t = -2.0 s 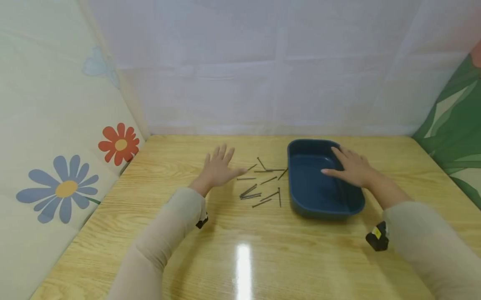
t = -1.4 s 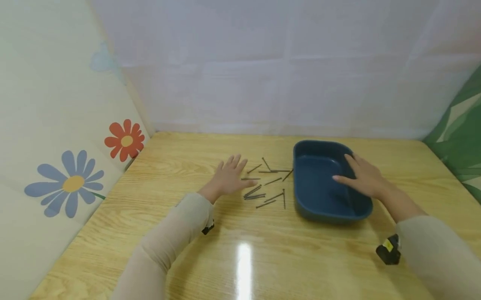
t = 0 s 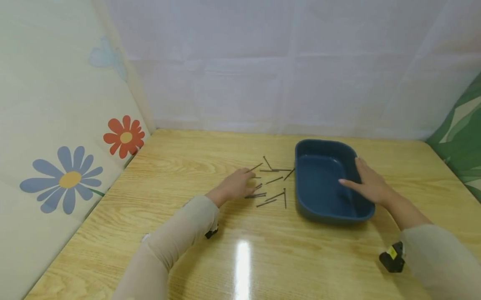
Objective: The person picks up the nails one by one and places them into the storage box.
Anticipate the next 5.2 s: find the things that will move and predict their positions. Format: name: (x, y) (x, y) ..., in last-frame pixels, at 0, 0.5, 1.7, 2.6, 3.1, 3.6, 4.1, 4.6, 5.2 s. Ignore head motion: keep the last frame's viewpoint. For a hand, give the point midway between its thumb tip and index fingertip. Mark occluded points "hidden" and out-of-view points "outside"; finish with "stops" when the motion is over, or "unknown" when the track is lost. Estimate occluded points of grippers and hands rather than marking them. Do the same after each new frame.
thin dark metal nail: (259, 186) (259, 186) (255, 185) (256, 184) (259, 183) (263, 182) (270, 180) (275, 177) (284, 175)
left hand: (259, 182) (260, 188) (255, 189) (257, 188) (261, 185) (267, 184) (274, 182) (279, 179) (288, 176)

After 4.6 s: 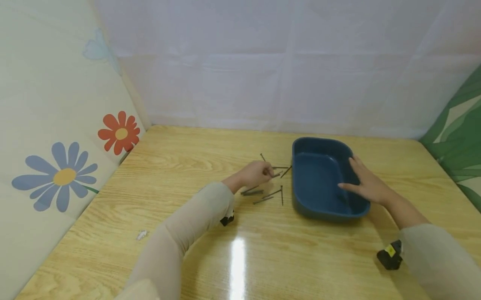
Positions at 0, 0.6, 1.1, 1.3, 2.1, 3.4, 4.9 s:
thin dark metal nail: (275, 176) (284, 174) (294, 172) (299, 171) (315, 174) (324, 187) (320, 203)
left hand: (277, 177) (286, 175) (297, 174) (301, 173) (317, 178) (322, 185) (322, 198)

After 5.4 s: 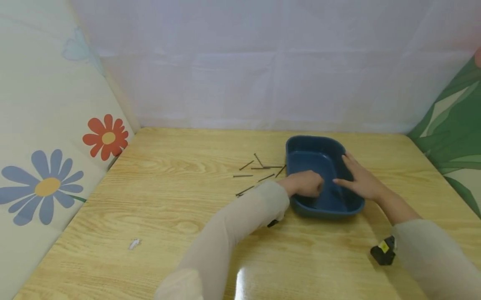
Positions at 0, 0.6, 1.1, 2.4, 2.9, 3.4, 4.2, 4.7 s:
left hand: (324, 195) (329, 191) (323, 185) (306, 175) (294, 175) (282, 177) (268, 180) (260, 183)

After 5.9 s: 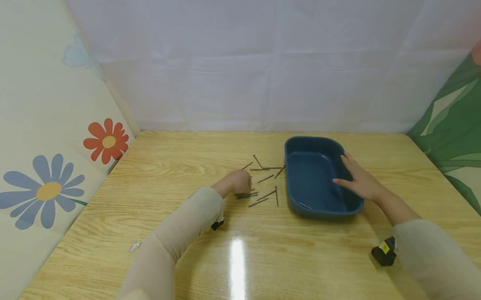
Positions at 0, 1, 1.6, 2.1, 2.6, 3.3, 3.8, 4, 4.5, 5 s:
thin dark metal nail: (244, 193) (255, 186) (263, 185) (273, 184) (285, 184) (299, 182) hidden hidden hidden hidden
left hand: (249, 190) (265, 182) (275, 180) (287, 176) (298, 174) (311, 175) (318, 180) (320, 183) (325, 188) (325, 193)

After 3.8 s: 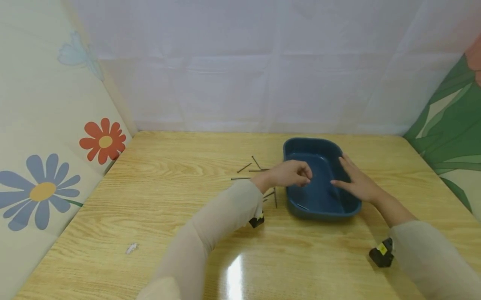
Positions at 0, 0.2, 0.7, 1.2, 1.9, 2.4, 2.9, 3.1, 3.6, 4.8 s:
left hand: (316, 181) (318, 184) (323, 189) (323, 194) (317, 199) (317, 201) (320, 200) (324, 197) (323, 191) (300, 180)

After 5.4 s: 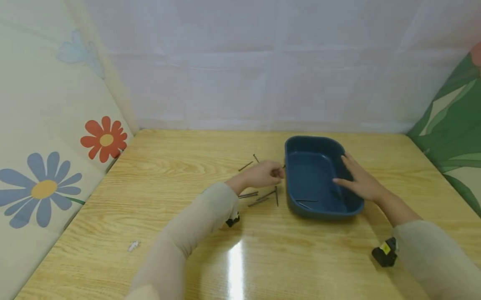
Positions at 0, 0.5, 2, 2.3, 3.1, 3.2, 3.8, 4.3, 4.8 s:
thin dark metal nail: (249, 193) (249, 193) (249, 193) (252, 191) (256, 186) (257, 185) (268, 184) (279, 179) (291, 176)
left hand: (288, 180) (275, 183) (250, 191) (250, 191) (256, 190) (259, 189) (273, 184) (283, 180) (295, 175)

